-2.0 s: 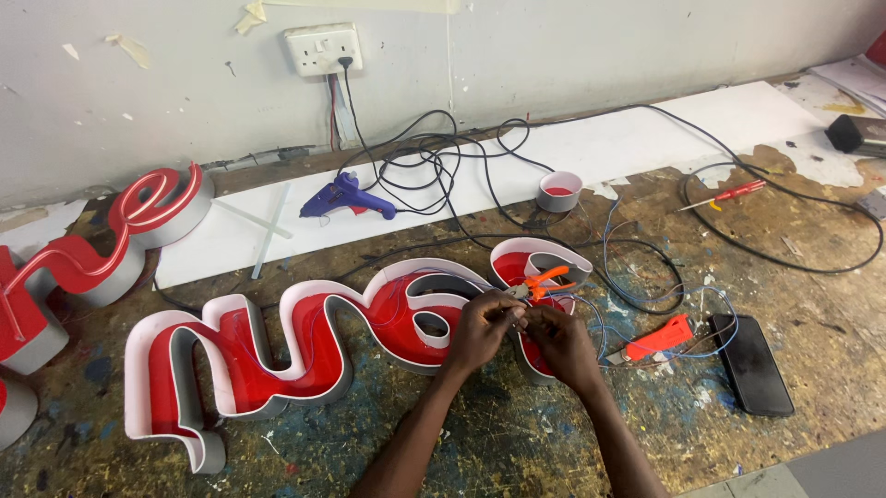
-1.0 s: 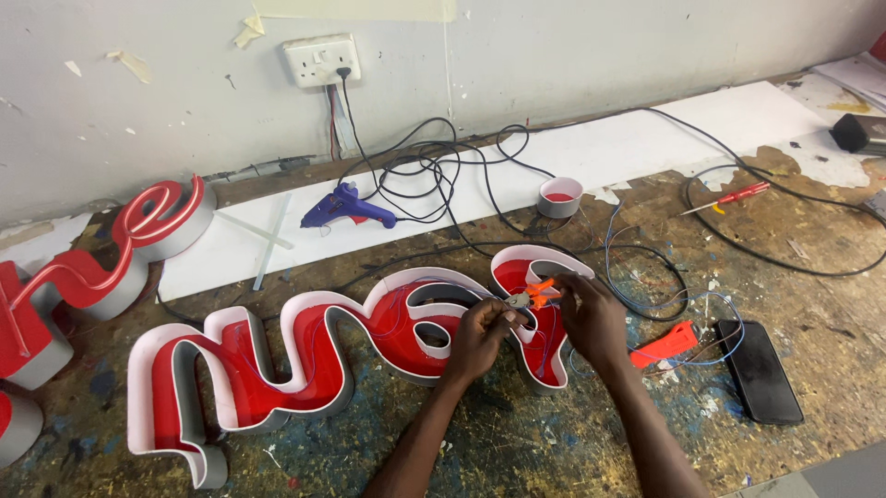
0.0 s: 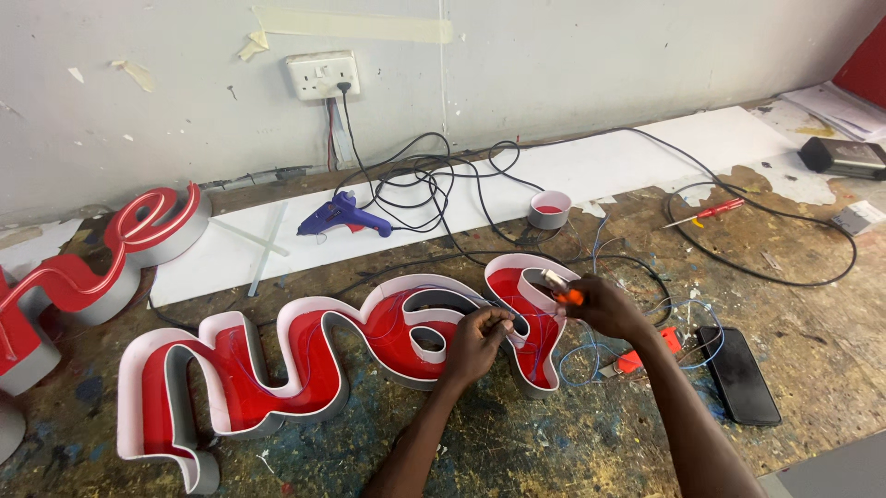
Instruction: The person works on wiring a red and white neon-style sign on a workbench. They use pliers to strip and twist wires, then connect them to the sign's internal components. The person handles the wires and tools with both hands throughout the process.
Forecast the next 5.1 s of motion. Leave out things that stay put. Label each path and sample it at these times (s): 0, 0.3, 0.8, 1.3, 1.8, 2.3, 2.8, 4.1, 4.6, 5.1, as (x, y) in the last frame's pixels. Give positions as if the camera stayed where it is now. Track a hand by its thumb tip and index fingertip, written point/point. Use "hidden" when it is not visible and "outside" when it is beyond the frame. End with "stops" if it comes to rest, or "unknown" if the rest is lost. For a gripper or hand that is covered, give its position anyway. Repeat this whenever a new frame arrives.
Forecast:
orange-handled pliers: (565, 292) (590, 272) (572, 319) (543, 325) (535, 332) (535, 336) (533, 338) (543, 325) (539, 322) (551, 318)
thin blue and white wires: (516, 320) (517, 322) (508, 319) (509, 319) (510, 318) (515, 321) (513, 321) (529, 317) (525, 314) (536, 311)
left hand: (508, 320)/(516, 318) (510, 320)/(516, 319) (506, 320)/(509, 321) (508, 321)/(512, 321) (507, 319)/(512, 318) (514, 321)/(517, 325) (515, 323)/(515, 326) (529, 316)/(534, 320) (526, 311)/(530, 321) (536, 307)/(541, 318)
right hand: (559, 316)/(556, 301) (573, 270)/(570, 267) (586, 309)/(563, 299) (537, 338)/(541, 296) (541, 353)/(534, 325) (542, 356)/(532, 329) (532, 352)/(532, 332) (543, 342)/(539, 322) (537, 339)/(524, 319) (546, 332)/(536, 324)

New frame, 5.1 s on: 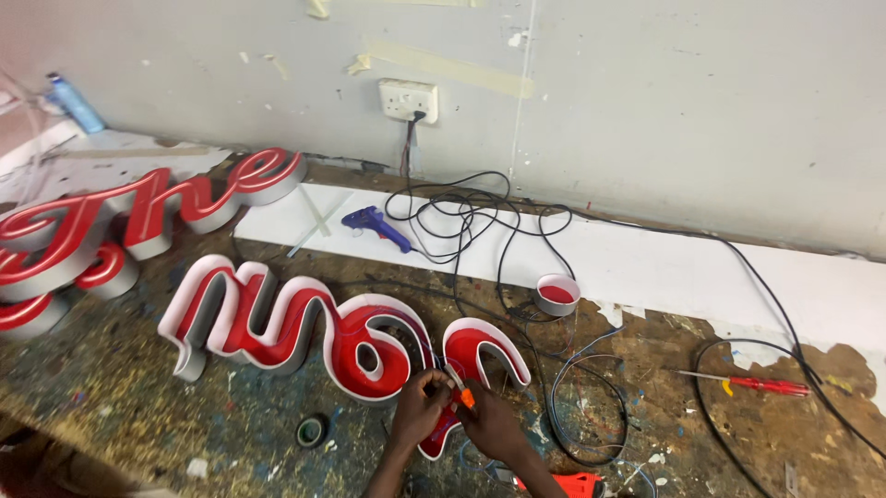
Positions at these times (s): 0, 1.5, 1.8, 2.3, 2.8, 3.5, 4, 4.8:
orange-handled pliers: (465, 396) (484, 425) (483, 420) (498, 419) (481, 443) (493, 450) (488, 442) (486, 437)
thin blue and white wires: (451, 383) (467, 410) (466, 412) (472, 409) (461, 421) (477, 424) (471, 412) (472, 410)
left hand: (452, 380)/(453, 391) (465, 412)/(469, 414) (464, 412)/(467, 408) (472, 413)/(464, 431) (464, 421)/(468, 436) (473, 429)/(481, 439) (461, 408)/(474, 432) (464, 402)/(473, 423)
right hand: (457, 405)/(457, 393) (467, 421)/(466, 407) (472, 423)/(466, 406) (484, 432)/(481, 407) (481, 458)/(476, 429) (479, 468)/(481, 443) (466, 445)/(476, 435) (462, 448)/(473, 434)

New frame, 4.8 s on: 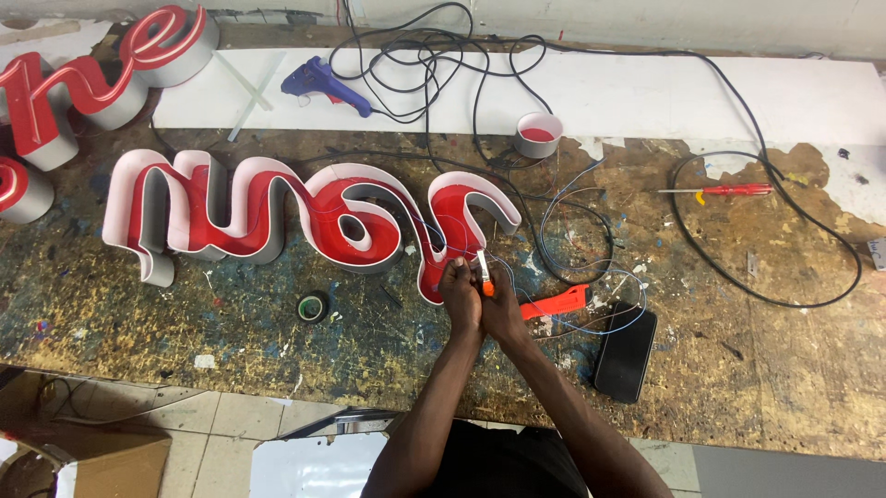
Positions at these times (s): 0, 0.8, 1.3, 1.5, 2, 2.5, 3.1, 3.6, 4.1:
right hand: (465, 297)/(473, 283) (468, 299)/(475, 283) (480, 290)/(486, 271) (477, 292)/(487, 273) (468, 291)/(476, 278) (470, 289)/(477, 276) stops

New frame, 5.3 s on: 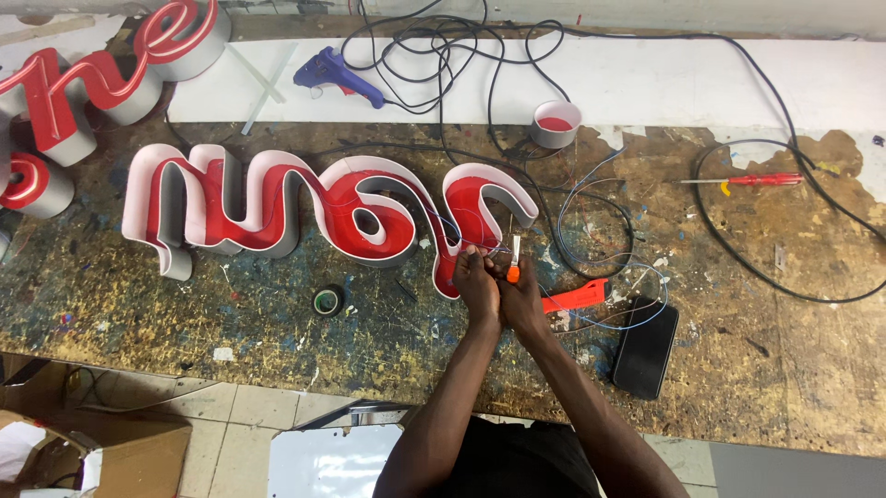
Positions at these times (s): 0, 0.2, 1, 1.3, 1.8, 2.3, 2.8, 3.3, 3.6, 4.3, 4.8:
orange-handled pliers: (514, 270) (526, 269) (525, 269) (524, 267) (510, 277) (514, 286) (548, 273) (595, 270) (603, 274) (608, 294) (642, 323)
thin blue and white wires: (486, 252) (484, 253) (488, 252) (486, 246) (483, 251) (478, 249) (499, 244) (517, 247) (522, 253) (523, 280) (530, 264)
left hand: (470, 245)/(487, 253) (468, 245)/(485, 253) (471, 246)/(487, 255) (475, 252)/(490, 243) (478, 255)/(487, 255) (463, 245)/(473, 246) (486, 247)/(498, 245) (505, 248)/(518, 243) (510, 253)/(522, 249) (492, 282)/(506, 281) (509, 279)/(510, 266)
right hand: (498, 276)/(502, 257) (508, 276)/(512, 258) (492, 262)/(491, 261) (497, 264)/(497, 267) (490, 269)/(492, 275) (496, 279)/(503, 287) (522, 276)/(515, 272) (571, 255)/(573, 237) (589, 253)/(586, 237) (613, 276)/(586, 262) (650, 311)/(628, 311)

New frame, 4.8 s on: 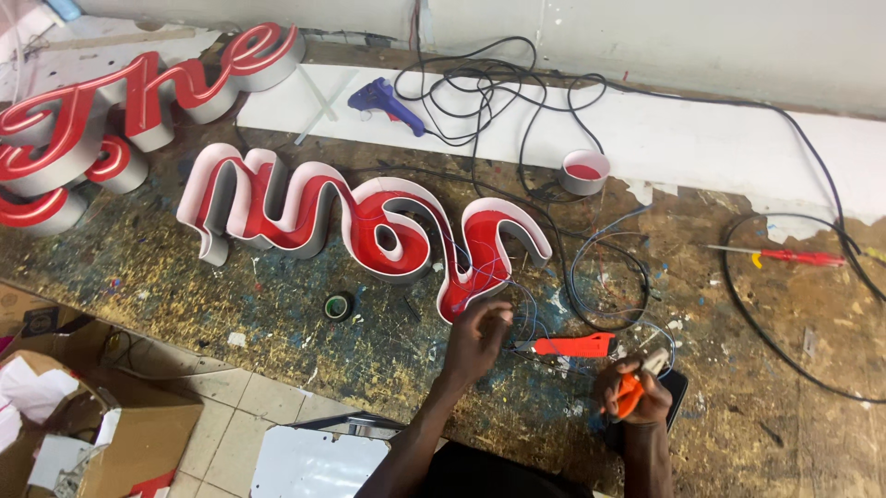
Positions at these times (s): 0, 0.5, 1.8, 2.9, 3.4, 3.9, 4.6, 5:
orange-handled pliers: (634, 387) (648, 381) (610, 383) (605, 389) (601, 385) (590, 384) (630, 379) (655, 359)
orange utility knife: (569, 346) (589, 349) (573, 353) (571, 356) (560, 341) (551, 345) (627, 315) (656, 296)
thin blue and white wires: (522, 307) (513, 309) (513, 309) (513, 309) (516, 312) (509, 307) (533, 337) (512, 305)
left hand: (506, 318)/(509, 306) (574, 359)/(588, 332) (545, 351)/(562, 339) (545, 353)/(568, 342) (521, 325)/(525, 319) (529, 334)/(512, 313) (535, 340)/(549, 325) (501, 320)/(513, 310)
right hand: (644, 377)/(621, 373) (673, 358)/(651, 352) (601, 371)/(594, 362) (607, 377)/(590, 357) (600, 376)/(590, 356) (580, 373)/(565, 353) (663, 345)/(629, 329) (673, 330)/(651, 316)

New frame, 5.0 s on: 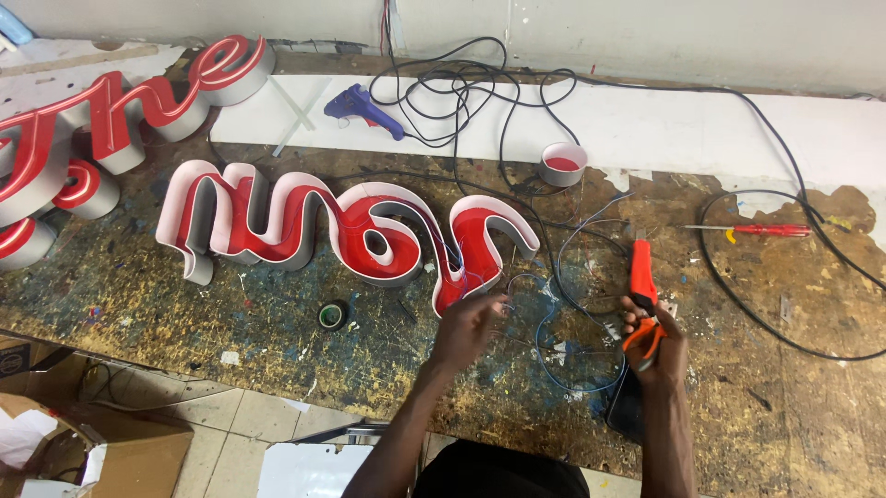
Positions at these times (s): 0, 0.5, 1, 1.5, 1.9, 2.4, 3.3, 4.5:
orange-handled pliers: (647, 335) (622, 353) (543, 343) (537, 345) (521, 344) (523, 342) (499, 356) (498, 351)
thin blue and white wires: (509, 293) (480, 271) (465, 265) (468, 261) (457, 263) (445, 252) (445, 245) (476, 267)
left hand: (498, 311)/(509, 299) (469, 272)/(469, 267) (472, 263)/(458, 247) (468, 256)/(464, 253) (454, 256)/(452, 255) (438, 244)/(439, 240) (437, 234)/(441, 230) (457, 258)/(457, 259)
right hand: (661, 305)/(639, 294) (618, 336)/(607, 311) (520, 327)/(516, 309) (511, 341)/(512, 328) (501, 342)/(499, 334) (502, 340)/(499, 327) (502, 369)/(491, 333) (490, 294)/(486, 278)

